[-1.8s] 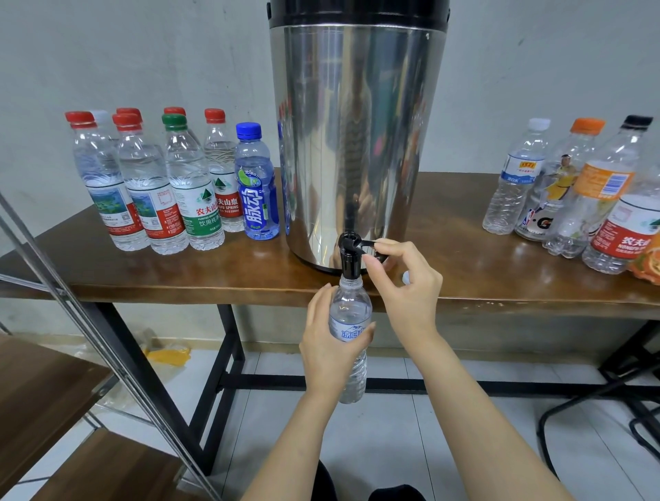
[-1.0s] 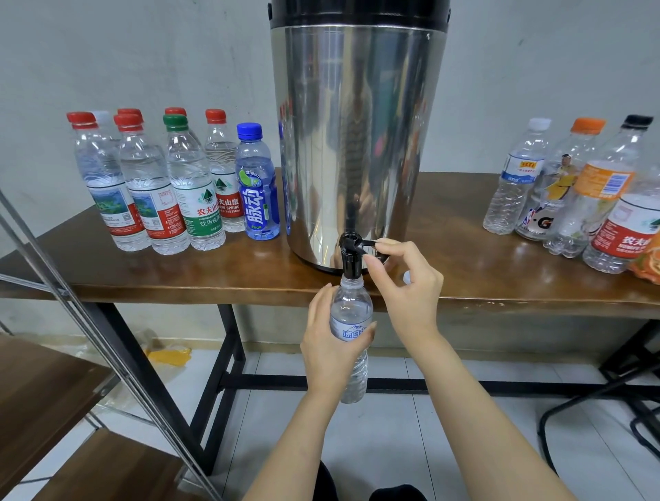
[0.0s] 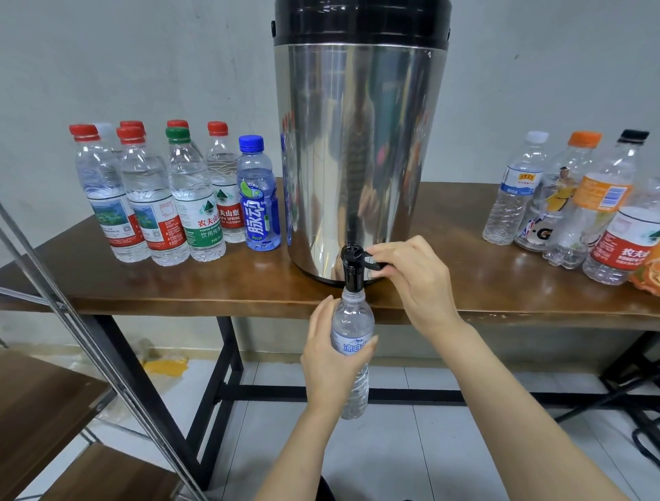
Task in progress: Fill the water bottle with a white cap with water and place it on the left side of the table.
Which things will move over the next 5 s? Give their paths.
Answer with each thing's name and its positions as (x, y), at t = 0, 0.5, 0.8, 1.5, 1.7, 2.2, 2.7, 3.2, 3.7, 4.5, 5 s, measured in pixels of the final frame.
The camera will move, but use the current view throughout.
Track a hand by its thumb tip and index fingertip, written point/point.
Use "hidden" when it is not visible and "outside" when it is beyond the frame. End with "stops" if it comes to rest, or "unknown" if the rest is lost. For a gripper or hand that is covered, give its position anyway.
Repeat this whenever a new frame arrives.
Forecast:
clear bottle with light blue label: (353, 349) (351, 349) (349, 350) (320, 361) (306, 351) (256, 354) (247, 338) (217, 217) (223, 205) stops
white bottle cap: hidden hidden hidden (385, 264) (316, 270) (251, 283) (240, 264) (198, 137) (210, 141) stops
black dispenser tap lever: (370, 260) (353, 235) stops
left hand: (375, 340)/(339, 299) (374, 340)/(341, 299) (373, 343)/(340, 299) (348, 360)/(321, 310) (335, 349)/(301, 294) (283, 349)/(243, 293) (273, 329)/(231, 276) (238, 197)/(181, 155) (200, 225)/(154, 206) (217, 252)/(205, 230) (413, 237)/(417, 203)
right hand: (385, 255)/(374, 253) (343, 224)/(342, 228) (376, 237)/(372, 226) (383, 267)/(374, 249) (317, 277)/(293, 261) (234, 296)/(241, 280) (229, 263)/(230, 261) (210, 280)/(238, 219) (216, 249)/(248, 220) (235, 249)/(247, 225) (444, 239)/(444, 216)

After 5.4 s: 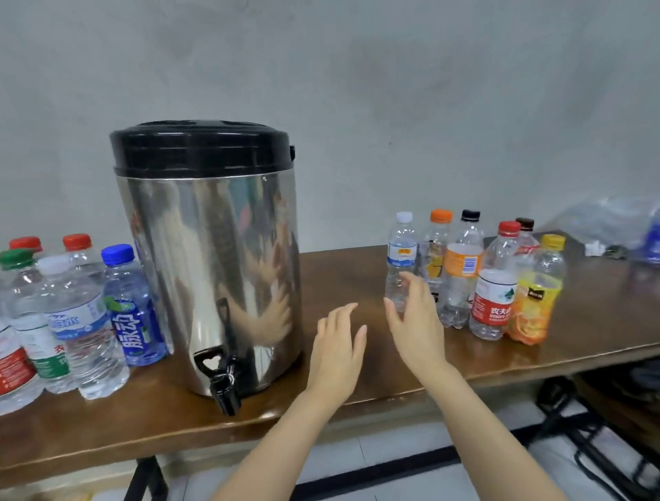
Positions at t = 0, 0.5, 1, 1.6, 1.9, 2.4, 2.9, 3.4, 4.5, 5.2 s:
clear bottle with blue and yellow label: (401, 260) (401, 260) (377, 268) (309, 422) (277, 480) (256, 494) outside (244, 478) stops
white bottle cap: (404, 216) (396, 223) (385, 231) (318, 362) (291, 400) (259, 418) (333, 377) (321, 382) (307, 403) hidden
black dispenser tap lever: (210, 361) (210, 361) (210, 361) (210, 361) (210, 361) (210, 361) (210, 361) (210, 361) (214, 394) (233, 390)
left hand: (363, 323)/(357, 300) (348, 326)/(345, 309) (357, 328)/(346, 304) (350, 431)/(305, 377) (311, 484)/(281, 416) (282, 499)/(257, 432) outside/(224, 444) (268, 464)/(225, 413) (265, 464)/(225, 417) (265, 463)/(229, 412)
right hand: (389, 297)/(402, 272) (387, 232)/(399, 206) (375, 236)/(378, 219) (284, 375)/(338, 357) (254, 401)/(302, 402) (255, 431)/(243, 413) (328, 381)/(328, 369) (311, 374)/(313, 347) (236, 381)/(224, 392) (221, 400)/(238, 393)

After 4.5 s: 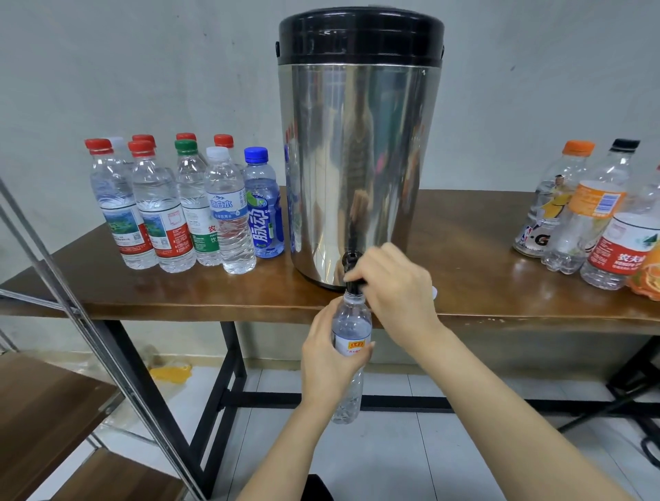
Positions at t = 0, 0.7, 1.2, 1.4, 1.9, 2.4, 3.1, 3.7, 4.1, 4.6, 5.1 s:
black dispenser tap lever: (353, 271) (369, 271) (373, 267) stops
right hand: (369, 265)/(358, 273) (359, 277)/(367, 278) (366, 275)/(373, 274) stops

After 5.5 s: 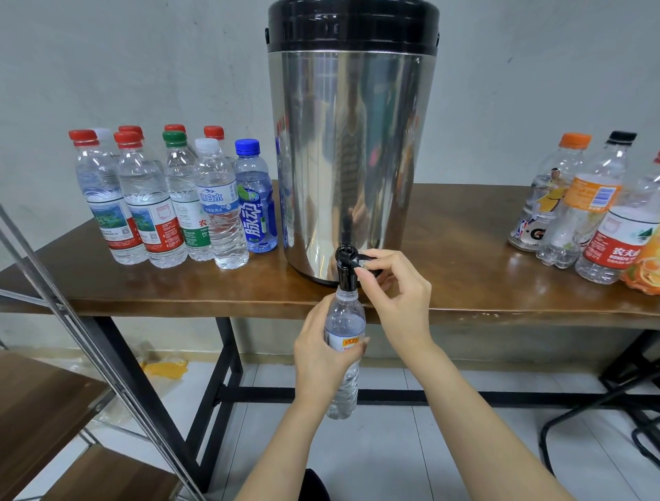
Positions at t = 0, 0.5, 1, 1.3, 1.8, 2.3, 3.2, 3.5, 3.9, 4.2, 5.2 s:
black dispenser tap lever: (367, 262) (367, 262) (367, 262) (367, 263) (367, 263) (367, 263) (367, 262) (367, 262) (366, 262) (366, 262) (350, 253)
right hand: (363, 267)/(364, 268) (363, 267)/(365, 269) (363, 267)/(365, 268) (363, 267)/(364, 268) (363, 267)/(364, 268) (362, 267)/(365, 268) (362, 267)/(364, 269) (362, 266)/(365, 268) (362, 267)/(365, 268) (362, 267)/(364, 269) (358, 246)/(352, 250)

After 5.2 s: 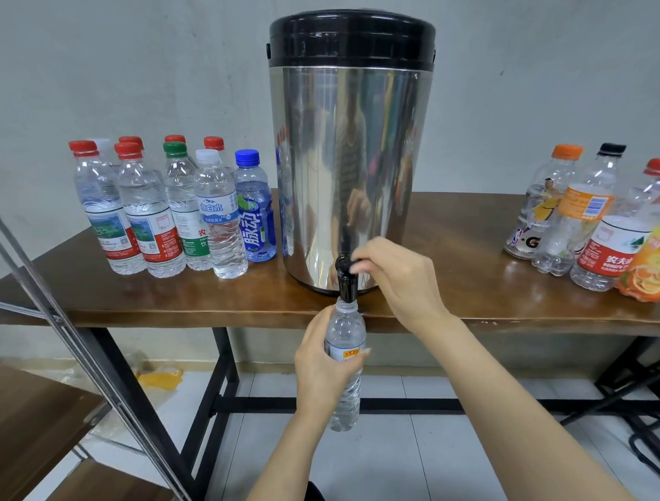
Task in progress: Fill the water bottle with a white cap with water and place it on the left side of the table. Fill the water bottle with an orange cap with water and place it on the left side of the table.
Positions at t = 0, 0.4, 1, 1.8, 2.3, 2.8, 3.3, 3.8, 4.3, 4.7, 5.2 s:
clear bottle with blue and yellow label: (345, 361) (344, 362) (325, 376) (253, 384) (235, 371) (162, 279) (128, 232) (125, 224) stops
white bottle cap: hidden hidden (411, 295) (242, 309) (217, 295) (121, 196) (101, 166) (99, 158) stops
black dispenser tap lever: (351, 263) (346, 248) stops
left hand: (368, 351)/(341, 307) (368, 354)/(336, 307) (351, 367)/(319, 318) (280, 379)/(248, 319) (261, 366)/(228, 308) (190, 262)/(120, 214) (165, 235)/(79, 214) (173, 252)/(102, 233) (227, 280)/(232, 267) (421, 259)/(427, 243) (495, 244)/(493, 238)
right hand: (359, 256)/(353, 260) (367, 250)/(366, 249) (405, 295)/(398, 284) (243, 319)/(237, 304) (209, 305)/(240, 296) (217, 234)/(218, 221) (201, 270)/(241, 227) (199, 272)/(241, 229) (256, 282)/(259, 251) (446, 269)/(450, 240) (527, 255)/(539, 238)

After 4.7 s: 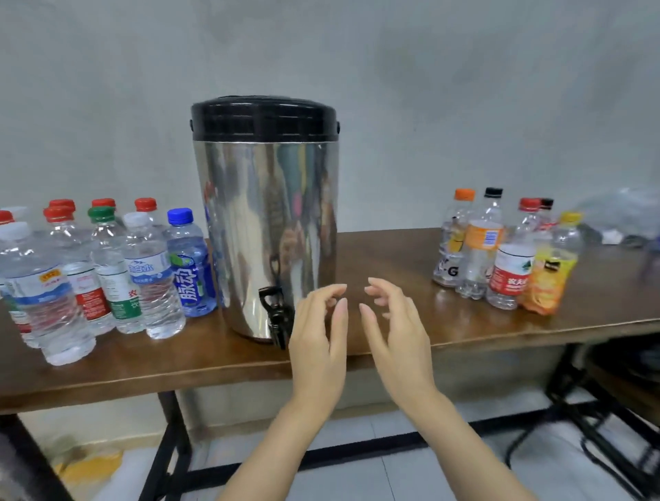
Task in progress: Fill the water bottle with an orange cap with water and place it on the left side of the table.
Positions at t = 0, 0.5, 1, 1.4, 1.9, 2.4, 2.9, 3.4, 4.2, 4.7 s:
clear Gatorade bottle: (453, 240) (453, 240) (453, 240) (451, 240) (414, 259) (359, 321) (302, 382) (277, 406) (273, 425) (267, 440)
orange bottle cap: (464, 194) (464, 194) (464, 194) (462, 195) (414, 200) (357, 242) (315, 320) (287, 347) (323, 322) (337, 336)
left hand: (339, 302)/(346, 287) (421, 278)/(420, 272) (459, 266)/(439, 241) (464, 266)/(446, 250) (437, 285)/(410, 263) (386, 350)/(361, 304) (331, 410)/(301, 355) (304, 429)/(279, 371) (298, 442)/(276, 393) (290, 439)/(267, 388)
right hand: (365, 308)/(367, 281) (448, 285)/(456, 269) (461, 292)/(467, 279) (460, 291)/(466, 279) (455, 293)/(457, 279) (349, 283)/(357, 240) (284, 313)/(336, 319) (275, 344)/(298, 328) (317, 330)/(316, 310) (331, 334)/(338, 314)

